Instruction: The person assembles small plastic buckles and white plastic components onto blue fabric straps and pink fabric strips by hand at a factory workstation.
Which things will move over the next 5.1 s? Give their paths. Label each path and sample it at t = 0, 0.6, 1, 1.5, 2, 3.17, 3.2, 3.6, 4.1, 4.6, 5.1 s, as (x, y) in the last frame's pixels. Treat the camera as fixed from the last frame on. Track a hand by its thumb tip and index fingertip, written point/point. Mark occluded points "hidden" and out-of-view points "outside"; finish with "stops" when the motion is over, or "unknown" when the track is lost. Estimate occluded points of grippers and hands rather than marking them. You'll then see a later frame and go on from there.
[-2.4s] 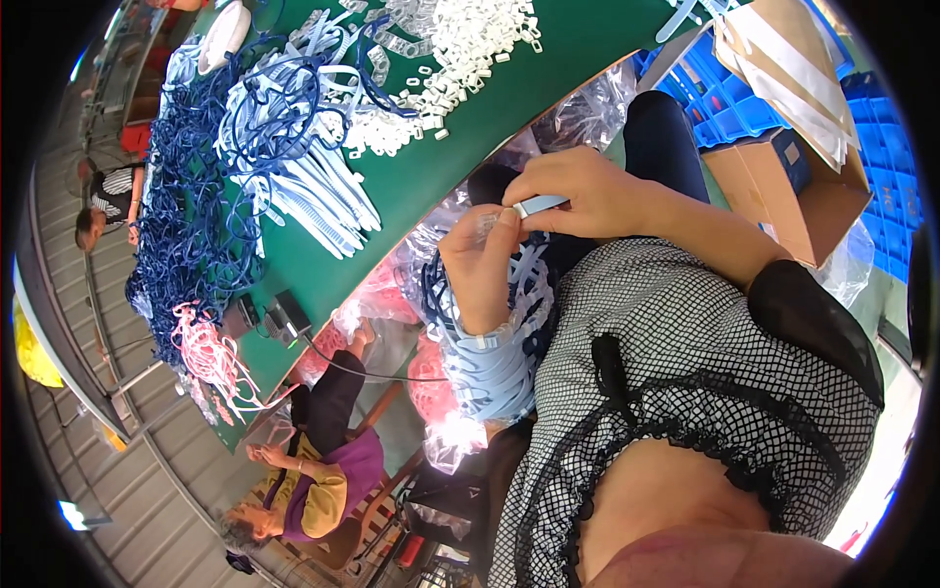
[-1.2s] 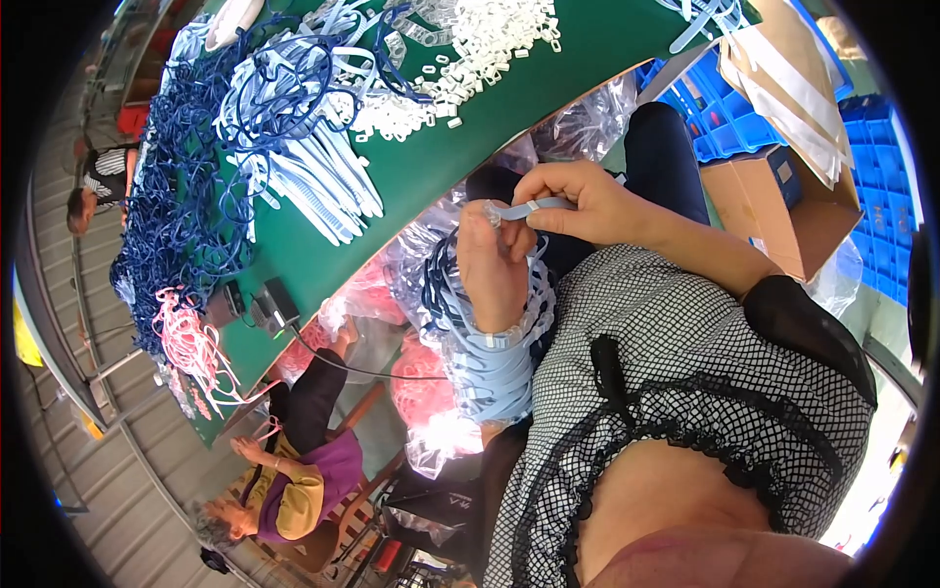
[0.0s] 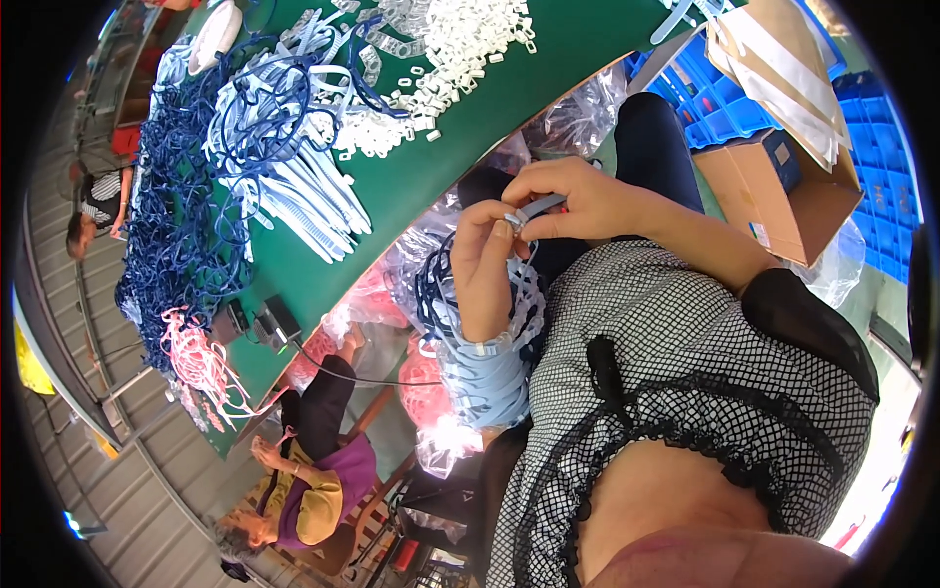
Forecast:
light blue strap with white loop and navy cord: (538, 206) (526, 230) (524, 230) (514, 190) (520, 219) (445, 215) (437, 218) (402, 335) (423, 293) hidden hidden
clear plastic buckle: (510, 223) (510, 237) (511, 246) (503, 228) (501, 244) (444, 263) (432, 268) hidden hidden hidden hidden
bundle of assembled blue straps: (483, 353) (458, 368) (463, 370) (484, 354) (481, 354) (452, 395) (452, 397) (461, 402) (449, 381) (480, 297) (453, 289)
clear plastic bag of blue straps: (419, 253) (419, 253) (419, 253) (419, 253) (419, 253) (419, 253) (419, 253) (419, 253) (452, 298) (423, 325) (429, 324)
left hand: (504, 221)/(508, 208) (492, 250)/(500, 253) (506, 245)/(522, 230) (528, 226)/(515, 211) (527, 234)/(508, 221) (433, 279)/(457, 258) (418, 290)/(443, 263) (392, 347)/(378, 324) (424, 295)/(414, 273) (472, 228)/(467, 219) (498, 228)/(498, 220)
right hand: (531, 234)/(521, 215) (526, 244)/(517, 234) (525, 240)/(509, 225) (529, 217)/(532, 207) (532, 208)/(530, 207) (500, 209)/(500, 212) (499, 212)/(499, 215) (489, 238)/(481, 231) (455, 228)/(446, 215) (454, 222)/(448, 216) (470, 264)/(460, 245)

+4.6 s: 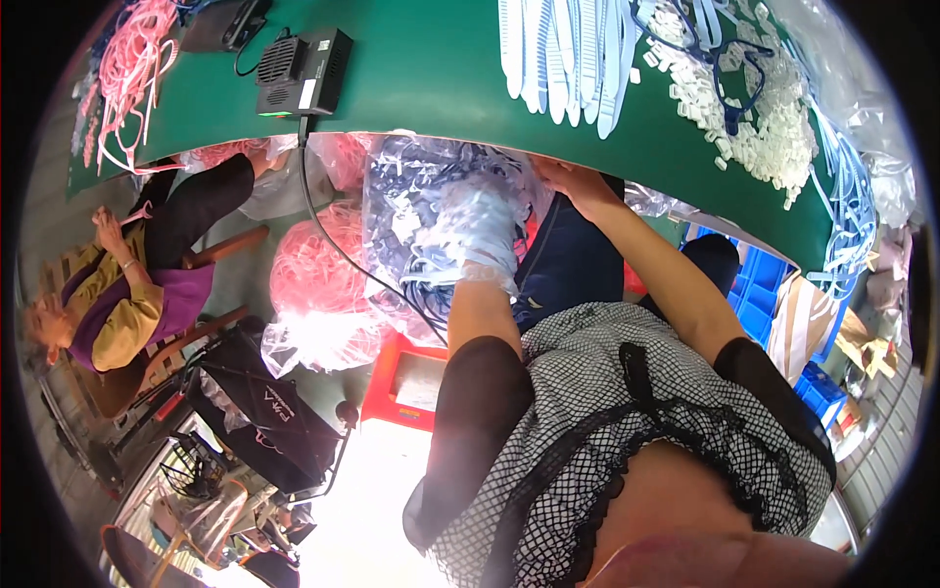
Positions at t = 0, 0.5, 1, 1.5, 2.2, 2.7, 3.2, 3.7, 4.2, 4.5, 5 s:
bundle of assembled blue straps: (470, 235) (472, 211) (482, 216) (482, 216) (482, 216) (482, 216) (482, 216) (482, 216) (474, 209) (472, 196) (442, 199)
clear plastic bag of blue straps: (433, 223) (437, 226) (441, 218) (450, 213) (461, 203) (435, 220) (427, 218) (416, 211) (417, 217) (415, 222) (407, 225)
left hand: (502, 168)/(503, 157) (516, 188)/(519, 182) (520, 223)/(524, 217) (460, 275)/(451, 271) (442, 257)/(446, 263) (349, 275)/(354, 262) (294, 269)/(296, 243) (302, 173)/(312, 146) (523, 227)/(532, 216) (485, 228)/(496, 213) (390, 237)/(384, 212)
right hand: (540, 165)/(534, 153) (510, 208)/(511, 181) (526, 205)/(530, 194) (533, 208)/(536, 199) (541, 203)/(541, 195) (522, 212)/(520, 202) (523, 204)/(521, 192) (518, 199)/(511, 178) (527, 194)/(521, 170) (538, 196)/(533, 176) (517, 200)/(512, 177)

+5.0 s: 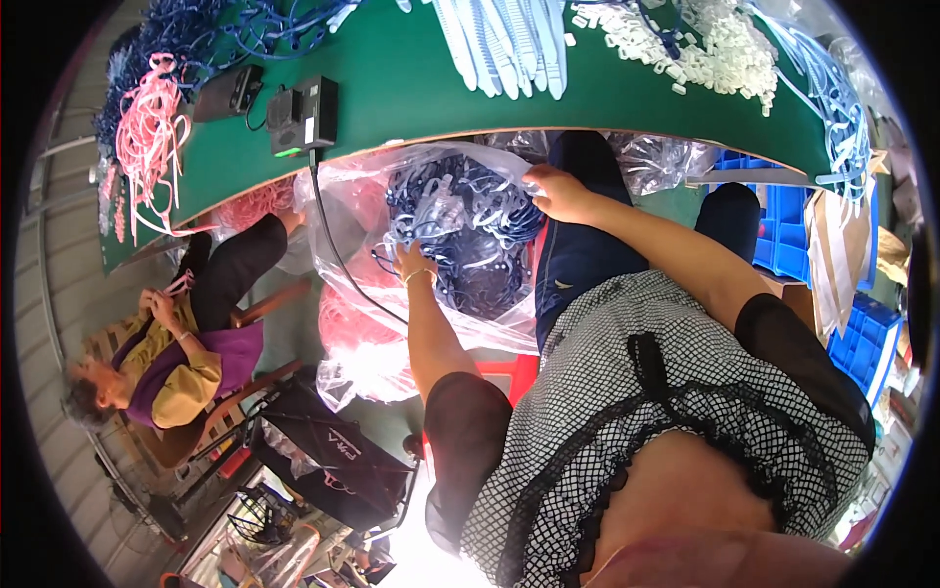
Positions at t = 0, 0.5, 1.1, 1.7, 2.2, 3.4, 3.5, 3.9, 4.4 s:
bundle of assembled blue straps: (463, 210) (507, 222) stops
clear plastic bag of blue straps: (438, 243) (468, 219) stops
navy blue looped strap: (664, 26) (664, 26) outside (682, 161) (709, 199) (743, 188) (735, 186) (731, 177) (722, 207)
light blue strap: hidden hidden hidden (826, 112) (775, 89) (798, 224) (803, 231) (780, 238) (764, 253)
left hand: (428, 263)/(419, 241) (461, 245)/(442, 224) (446, 201)/(441, 190) (642, 84)/(666, 81) (705, 185)/(716, 190) (742, 176)/(747, 175) (735, 176)/(740, 171) (732, 187)/(733, 168) (717, 218)/(731, 198)
right hand: (535, 199)/(524, 179) (561, 216)/(551, 197) (649, 18)/(659, 27) (725, 203)/(722, 188) (786, 96)/(782, 89) (791, 201)/(780, 185) (778, 209)/(767, 195) (747, 219)/(736, 213) (734, 219)/(721, 217)

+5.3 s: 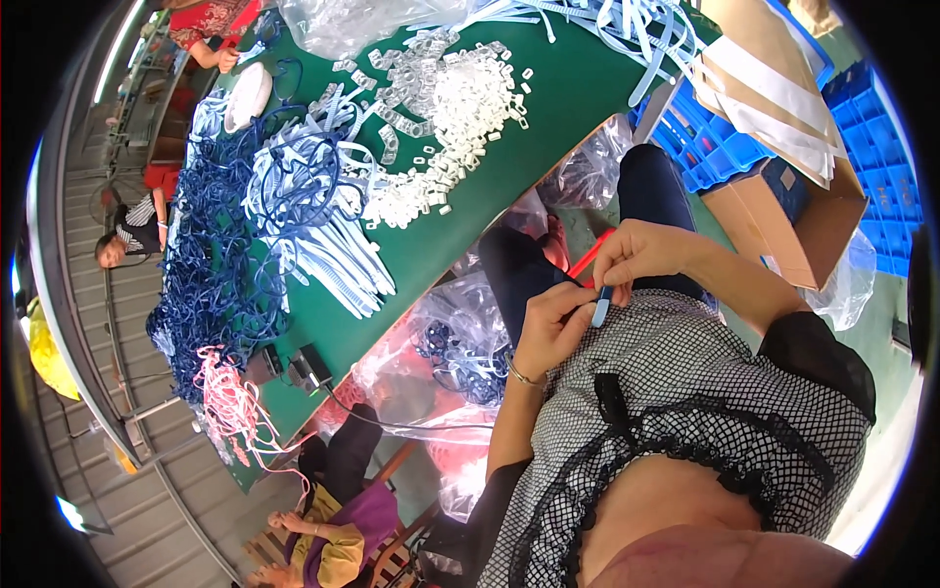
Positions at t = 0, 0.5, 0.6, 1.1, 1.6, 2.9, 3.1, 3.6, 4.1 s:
navy blue looped strap: (605, 295) (582, 280) (566, 276) (582, 295) (588, 227) (550, 144) (538, 159) (533, 164) (553, 167)
light blue strap: (601, 312) (582, 267) (566, 274) (609, 223) (591, 187) (557, 64) (544, 63) (554, 62) (558, 59)
left hand: (590, 308)/(596, 296) (569, 294)/(576, 281) (556, 292)/(562, 279) (565, 300)/(570, 288) (578, 247)/(580, 230) outside outside outside outside
right hand: (607, 280)/(599, 286) (588, 216)/(589, 206) (583, 221)/(581, 228) (606, 138)/(602, 160) (558, 159)/(565, 156) (577, 100)/(578, 95) (566, 100)/(568, 93) (572, 98)/(576, 92) (574, 90)/(579, 87)

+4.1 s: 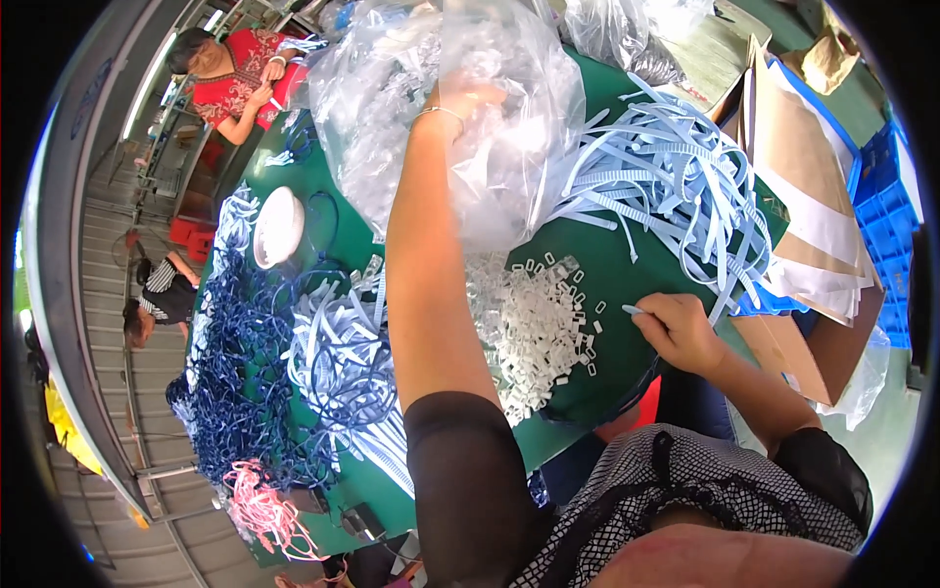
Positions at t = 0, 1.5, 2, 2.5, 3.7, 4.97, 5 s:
navy blue looped strap: (611, 412) (603, 403) (595, 387) (594, 394) (606, 468) (581, 508) (579, 510)
light blue strap: (633, 310) (629, 300) (619, 288) (637, 305) (607, 439) (595, 484) (593, 487)
handful of clear plastic buckles: (473, 91) (451, 303) (470, 326) (463, 378) stops
small white plastic loop: hidden hidden hidden hidden (528, 420) (578, 478) (578, 477)
left hand: (503, 94)/(487, 77) (409, 236)/(400, 226) (471, 281)/(459, 263) (472, 308)/(464, 289) (526, 424)/(523, 420) (567, 482)/(568, 483) (568, 482)/(569, 484)
right hand: (638, 320)/(643, 316) (635, 310)/(637, 307) (627, 299)/(631, 297) (647, 313)/(633, 314) (616, 444)/(603, 442) (580, 497)/(578, 488) (577, 496)/(575, 488)

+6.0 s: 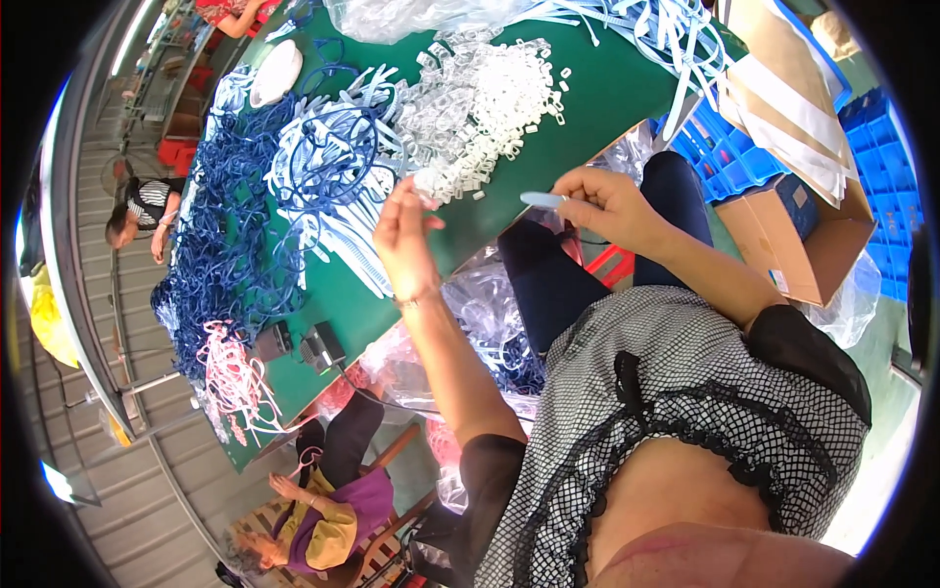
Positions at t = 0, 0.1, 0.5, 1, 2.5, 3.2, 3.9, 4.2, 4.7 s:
navy blue looped strap: (570, 235) (567, 236) (570, 265) hidden hidden hidden hidden hidden hidden
light blue strap: (543, 200) (540, 182) (532, 225) (535, 264) (553, 279) (549, 273) (553, 276) (540, 277) (541, 284)
small white plastic loop: (562, 200) (559, 188) (552, 227) (550, 262) (542, 286) (538, 283) (543, 286) (537, 284) (532, 295)
clear plastic buckle: (425, 185) (481, 193) (526, 248) (513, 268) (533, 302) (531, 293) (529, 297) stops
left hand: (412, 194)/(415, 181) (459, 216)/(462, 196) (504, 244)/(525, 241) (490, 264)/(514, 262) (521, 299)/(529, 303) (521, 289)/(524, 285) (534, 285)/(536, 275) (539, 289)/(527, 278) (545, 296)/(529, 283)
right hand: (563, 209)/(555, 199) (556, 195)/(548, 186) (551, 230)/(541, 219) (545, 267)/(538, 260) (551, 290)/(545, 282) (548, 290)/(539, 274) (550, 300)/(540, 280) (547, 282)/(551, 271) (547, 275)/(555, 273)

